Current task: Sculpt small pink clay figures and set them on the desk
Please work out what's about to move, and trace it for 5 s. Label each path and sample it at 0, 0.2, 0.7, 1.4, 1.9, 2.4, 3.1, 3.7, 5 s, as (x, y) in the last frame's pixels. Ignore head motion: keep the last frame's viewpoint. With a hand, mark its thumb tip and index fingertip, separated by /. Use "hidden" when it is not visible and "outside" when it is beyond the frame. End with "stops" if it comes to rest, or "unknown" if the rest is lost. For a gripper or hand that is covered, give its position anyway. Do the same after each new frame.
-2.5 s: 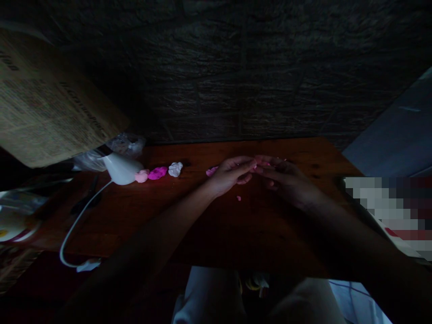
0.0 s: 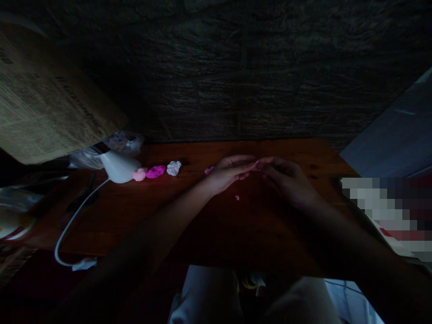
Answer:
right hand: (254, 167)/(254, 167) (255, 167)/(253, 168) (255, 165)/(255, 164) (254, 166)/(251, 165) (255, 163)/(251, 164) (255, 166)/(250, 168) (255, 163)/(252, 167) (255, 165)/(253, 166) (252, 169)/(250, 175)

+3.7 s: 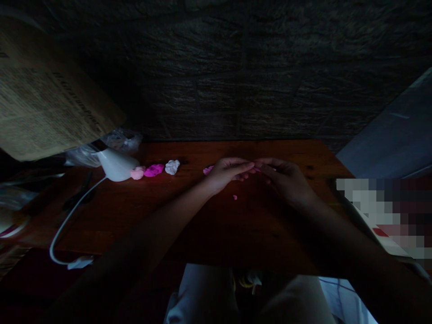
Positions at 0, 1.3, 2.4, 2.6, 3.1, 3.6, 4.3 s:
left hand: (256, 165)/(255, 165) (254, 163)/(254, 165) (256, 165)/(257, 164) (256, 165)/(255, 166) (258, 169)/(256, 175) stops
right hand: (254, 165)/(251, 166) (251, 169)/(248, 175) (251, 170)/(246, 172) (252, 169)/(248, 173) (254, 169)/(251, 170) stops

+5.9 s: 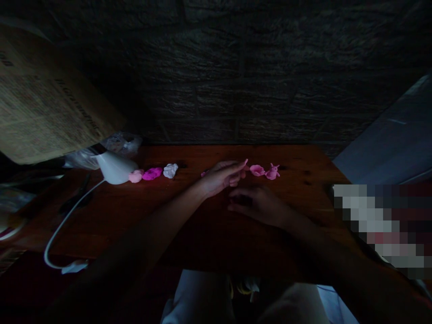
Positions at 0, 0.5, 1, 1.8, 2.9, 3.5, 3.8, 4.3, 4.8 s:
thin pink clay strip: (246, 163) (246, 176) (244, 194) stops
small pink clay bit: (236, 197) (246, 185) (256, 174) (250, 170) (253, 170) (253, 171) (252, 174) (254, 174) (252, 178)
left hand: (249, 162)/(247, 171) (249, 173)/(244, 183) (247, 188)/(246, 181) (252, 172)/(253, 176) (253, 172)/(253, 174) (252, 174)/(255, 173) (251, 176)/(254, 175) (249, 179)/(254, 176) (247, 182)/(253, 177)
right hand: (230, 207)/(229, 204) (243, 208)/(242, 210) (256, 177)/(248, 176) (251, 172)/(244, 171) (259, 175)/(250, 174) (258, 177)/(253, 175) (258, 178)/(253, 177) (256, 180)/(255, 181) (253, 180)/(249, 184)

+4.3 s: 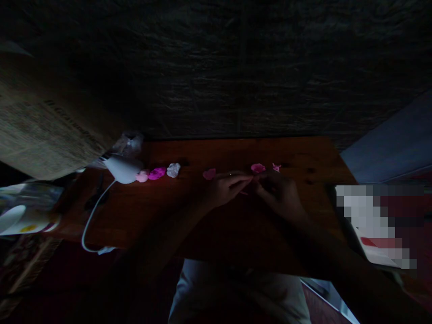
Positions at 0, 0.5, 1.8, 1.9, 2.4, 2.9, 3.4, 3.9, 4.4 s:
small pink clay bit: (252, 178) (251, 182) (255, 179) (253, 179) (250, 159) (251, 172) (246, 184) (244, 183) (249, 176)
left hand: (248, 183)/(253, 180) (246, 186)/(252, 182) (237, 180)/(240, 179) (237, 182)/(241, 181) (235, 182)/(240, 183) (247, 198)/(249, 197) (246, 196)/(247, 198) (247, 195)/(247, 194) (248, 180)/(249, 171)
right hand: (255, 184)/(253, 184) (251, 185)/(248, 187) (255, 181)/(253, 176) (254, 183)/(253, 179) (244, 166)/(248, 158) (250, 175)/(250, 169) (244, 181)/(248, 183) (240, 182)/(246, 185) (244, 178)/(244, 178)

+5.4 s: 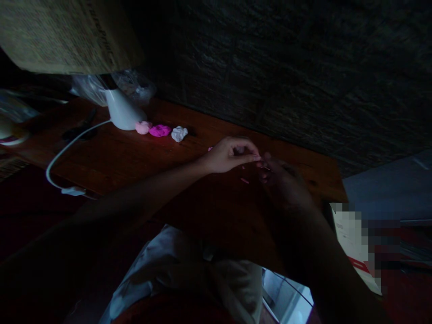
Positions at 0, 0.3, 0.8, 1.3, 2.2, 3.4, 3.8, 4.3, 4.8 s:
left hand: (259, 159)/(258, 159) (262, 161)/(260, 162) (260, 161)/(257, 162) (259, 163)/(259, 161) (258, 160)/(255, 161) (259, 158)/(256, 162) (259, 160)/(256, 165) (257, 159)/(255, 163) (257, 150)/(253, 155)
right hand: (263, 154)/(260, 162) (261, 155)/(258, 164) (258, 158)/(256, 160) stops

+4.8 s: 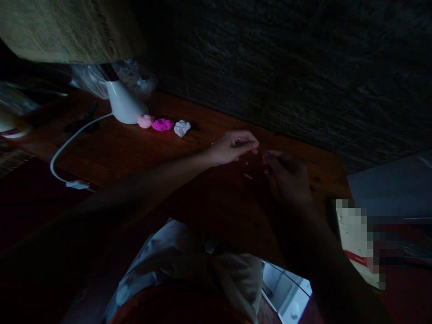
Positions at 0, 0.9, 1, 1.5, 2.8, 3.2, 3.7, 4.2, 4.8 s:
thin pink clay strip: (248, 176) (248, 176) (248, 176) (248, 176) (264, 154) (265, 154) stops
small pink clay bit: (264, 157) (261, 152) (261, 155) (271, 149) hidden hidden hidden hidden hidden
left hand: (261, 144)/(257, 150) (263, 154)/(259, 159) (262, 158)/(259, 160) (255, 174)/(256, 168) (270, 155)/(265, 155) (268, 154)/(264, 154) stops
right hand: (262, 153)/(261, 154) (261, 153)/(257, 155) (259, 155)/(256, 154) (270, 149)/(268, 151) (269, 151)/(270, 148) stops

